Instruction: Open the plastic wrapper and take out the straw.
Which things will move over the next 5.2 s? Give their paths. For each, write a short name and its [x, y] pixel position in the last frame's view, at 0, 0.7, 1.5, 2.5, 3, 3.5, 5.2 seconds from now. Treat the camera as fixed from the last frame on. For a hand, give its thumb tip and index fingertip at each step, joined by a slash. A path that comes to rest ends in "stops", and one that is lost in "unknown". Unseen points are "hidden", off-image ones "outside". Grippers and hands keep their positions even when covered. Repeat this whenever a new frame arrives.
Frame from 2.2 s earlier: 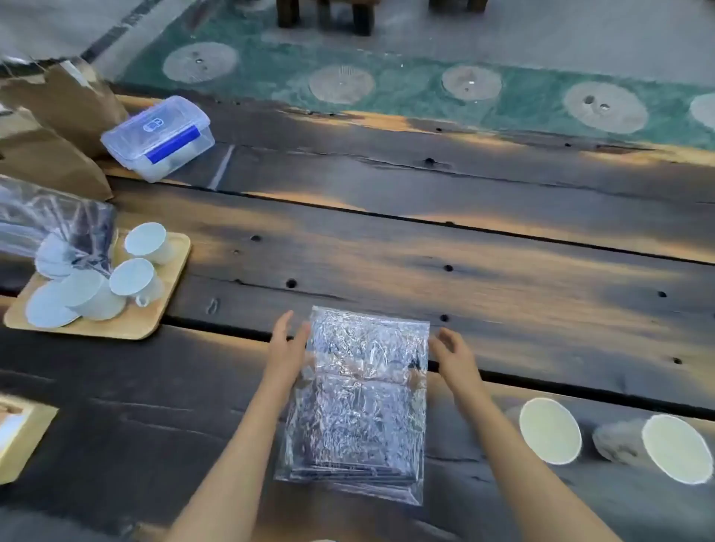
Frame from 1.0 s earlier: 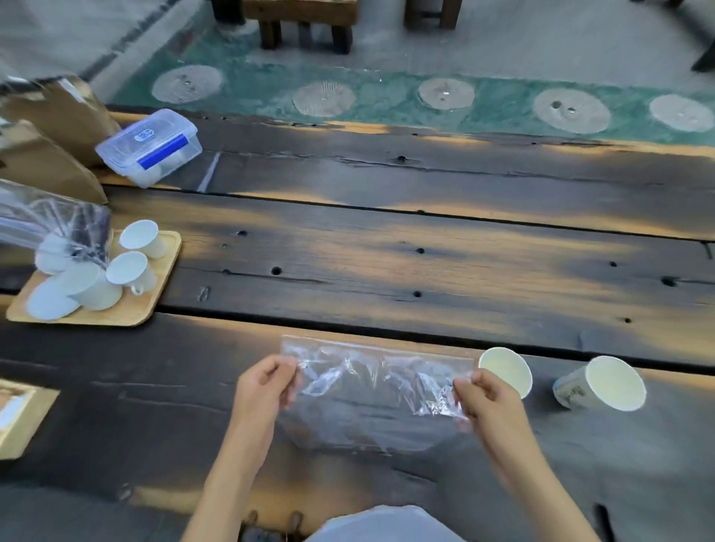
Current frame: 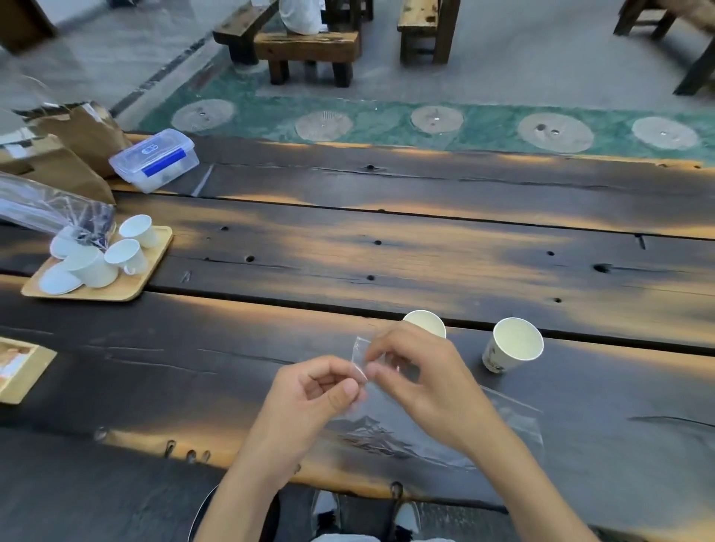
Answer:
clear plastic wrapper bag: [430, 430] [346, 395] [352, 377] [329, 393] [354, 318] [395, 304] [415, 403]
bunch of black straws: hidden hidden [352, 439] [348, 418] [347, 408] [274, 332] [295, 361]
bunch of transparent wrapped straws: hidden hidden hidden hidden hidden [280, 331] [303, 359]
left hand: [362, 381]/[366, 383] [353, 367]/[357, 348] [262, 309]/[276, 324] [341, 332]/[345, 324] [274, 333]/[265, 330] [290, 348]/[296, 345] [304, 374]/[309, 362]
right hand: [367, 365]/[368, 361] [338, 339]/[341, 358] [435, 366]/[433, 373] [414, 365]/[408, 381] [410, 332]/[409, 333] [535, 320]/[530, 299] [471, 402]/[438, 381]

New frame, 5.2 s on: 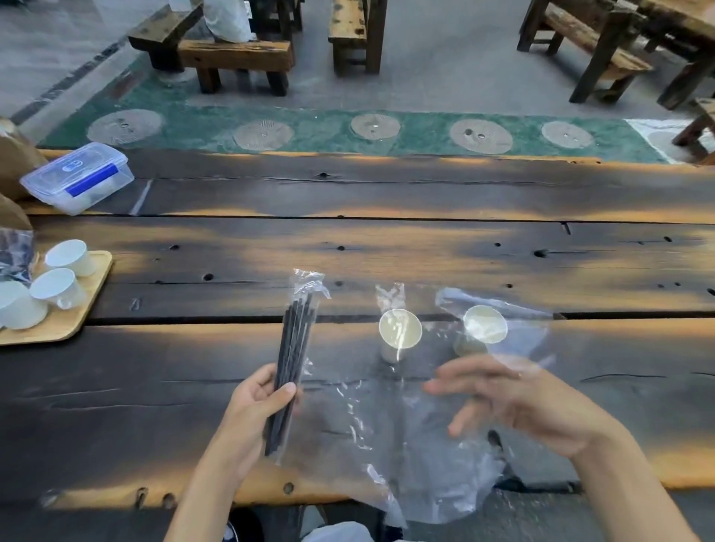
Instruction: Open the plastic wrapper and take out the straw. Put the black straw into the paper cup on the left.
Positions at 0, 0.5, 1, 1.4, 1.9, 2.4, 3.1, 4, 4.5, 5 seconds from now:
clear plastic wrapper bag: [413, 397] [426, 407] [427, 421] [429, 433] [413, 410] [343, 368] [250, 363] [206, 371] stops
bunch of black straws: [288, 374] [311, 375] [333, 384] [364, 400] [376, 399] [386, 365] [389, 320] [326, 393] [314, 385] [305, 383]
bunch of transparent wrapped straws: [294, 372] [316, 375] [338, 384] [367, 398] [380, 397] [391, 363] [399, 318] [336, 389] [326, 386] [326, 386]
left hand: [298, 387]/[301, 374] [321, 380]/[327, 371] [330, 366]/[341, 369] [337, 374]/[343, 385] [300, 334]/[314, 344] [270, 357]/[279, 363] [210, 404]/[216, 398] [229, 451]/[246, 465] [288, 383]/[284, 380] [289, 391]/[285, 396]
right hand: [475, 385]/[438, 371] [398, 391]/[365, 367] [353, 377]/[344, 355] [352, 371]/[361, 365] [360, 371]/[365, 373] [393, 329]/[389, 334] [405, 294]/[401, 295] [341, 377]/[338, 372] [368, 406]/[360, 398] [340, 400]/[344, 400]

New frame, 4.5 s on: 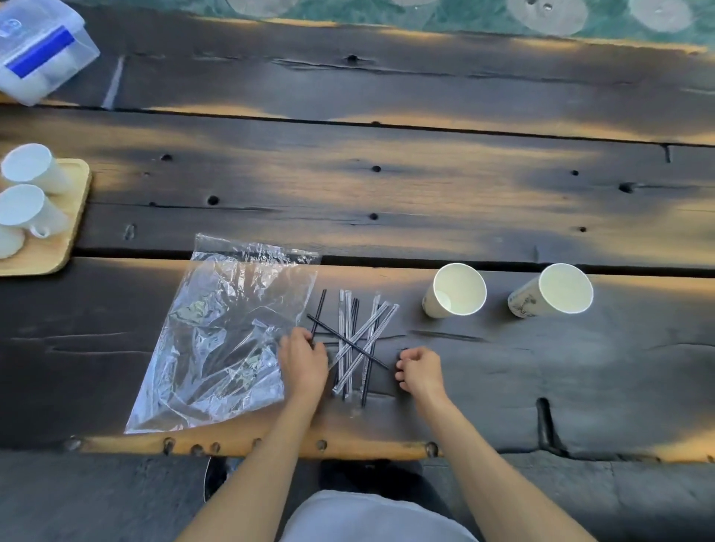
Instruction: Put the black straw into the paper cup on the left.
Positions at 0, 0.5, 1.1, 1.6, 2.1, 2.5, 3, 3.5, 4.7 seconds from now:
bunch of black straws: [349, 344] [338, 341] [313, 342] [339, 332] [323, 322] [332, 345] [314, 342] [322, 347] [424, 331]
left hand: [319, 340]/[315, 338] [319, 347]/[316, 354] [319, 331]/[327, 340] [341, 340]/[343, 344] [331, 330]/[330, 337] [340, 349]/[353, 346] [321, 336]/[329, 342] [329, 338]/[336, 347] [405, 349]/[414, 373]
right hand: [409, 368]/[400, 359] [377, 360]/[381, 359] [369, 363]/[374, 386] [385, 353]/[389, 357] [400, 360]/[405, 365] [398, 352]/[398, 359] [370, 326]/[360, 331] [362, 341]/[365, 344] [434, 316]/[430, 300]

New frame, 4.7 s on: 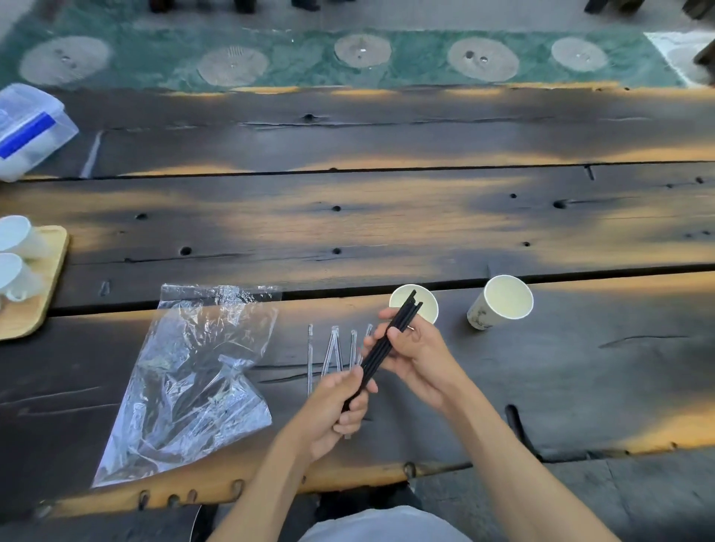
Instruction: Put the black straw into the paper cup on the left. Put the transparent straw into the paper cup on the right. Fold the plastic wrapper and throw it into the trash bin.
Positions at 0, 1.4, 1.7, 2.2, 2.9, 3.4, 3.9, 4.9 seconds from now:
clear plastic wrapper bag: [192, 380] [192, 380] [192, 380] [192, 380] [192, 380] [192, 380] [192, 380] [212, 365]
bunch of black straws: [381, 349] [423, 299] stops
bunch of transparent wrapped straws: [335, 360] [335, 360] [335, 360] [336, 381] [387, 380] [577, 316] [529, 297] [526, 298]
left hand: [361, 366]/[373, 389] [291, 371]/[294, 366] [315, 366]/[318, 354] [335, 376]/[342, 369] [375, 390]/[381, 416] [401, 402]/[391, 348] [401, 403]/[391, 350] [256, 420]/[256, 422]
right hand: [384, 332]/[380, 319] [482, 337]/[475, 325] [366, 372]/[358, 363] [339, 376]/[333, 376] [384, 378]/[382, 368] [572, 314]/[576, 307] [540, 300]/[539, 290] [283, 389]/[283, 396]

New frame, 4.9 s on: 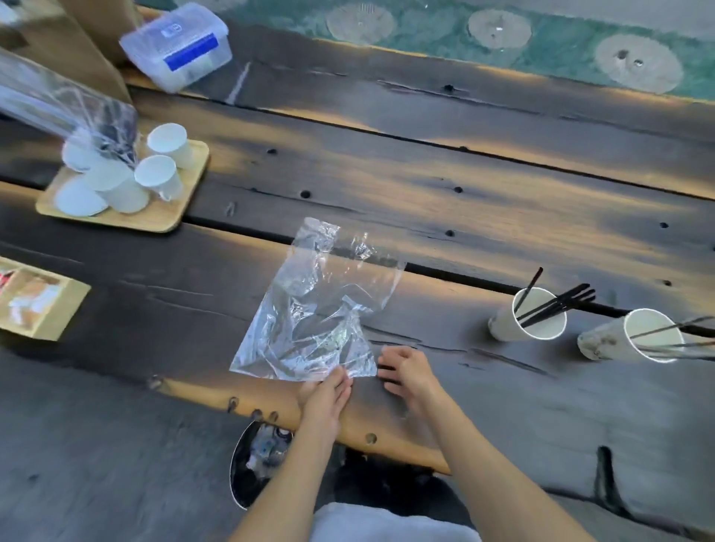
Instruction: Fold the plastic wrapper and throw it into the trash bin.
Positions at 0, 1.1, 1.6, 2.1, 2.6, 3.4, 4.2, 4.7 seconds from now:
clear plastic wrapper bag: [316, 307] [372, 316] [397, 322] [402, 318] [399, 313] [391, 347] stops
left hand: [346, 371]/[343, 372] [411, 391]/[410, 394] [335, 396]/[320, 407] [341, 295]/[345, 292] [352, 248]/[351, 241] [310, 340]/[323, 334] [365, 380]/[374, 382] [340, 365]/[344, 366]
right hand: [381, 351]/[379, 357] [424, 337]/[428, 340] [462, 341]/[465, 336] [464, 285]/[463, 274] [468, 273]/[462, 263] [472, 359]/[461, 353] [393, 384]/[384, 386] [480, 382]/[472, 382]

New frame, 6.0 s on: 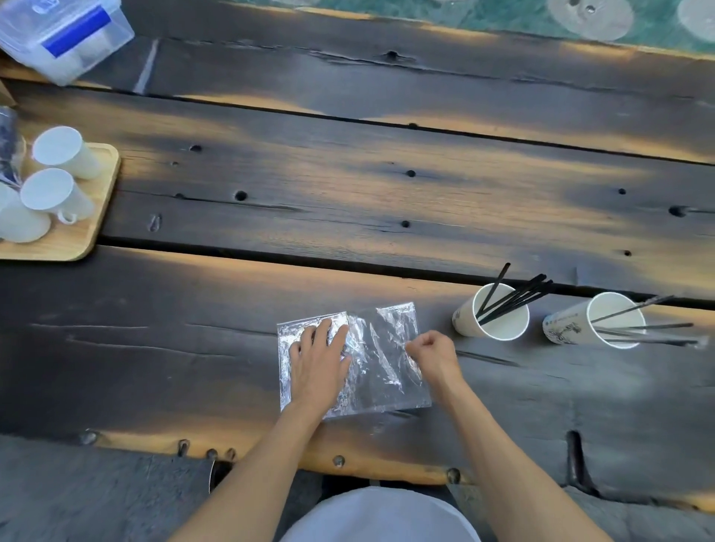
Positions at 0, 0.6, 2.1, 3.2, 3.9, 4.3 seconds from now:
clear plastic wrapper bag: [355, 362] [349, 370] [361, 371] [304, 397] outside [207, 534]
left hand: [347, 359]/[343, 333] [345, 331]/[341, 307] [327, 345]/[322, 347] [266, 432]/[271, 427] outside outside
right hand: [410, 349]/[415, 349] [366, 332]/[360, 316] [387, 359]/[387, 357] [330, 378]/[338, 383] [202, 529]/[204, 537] [233, 490]/[226, 496]

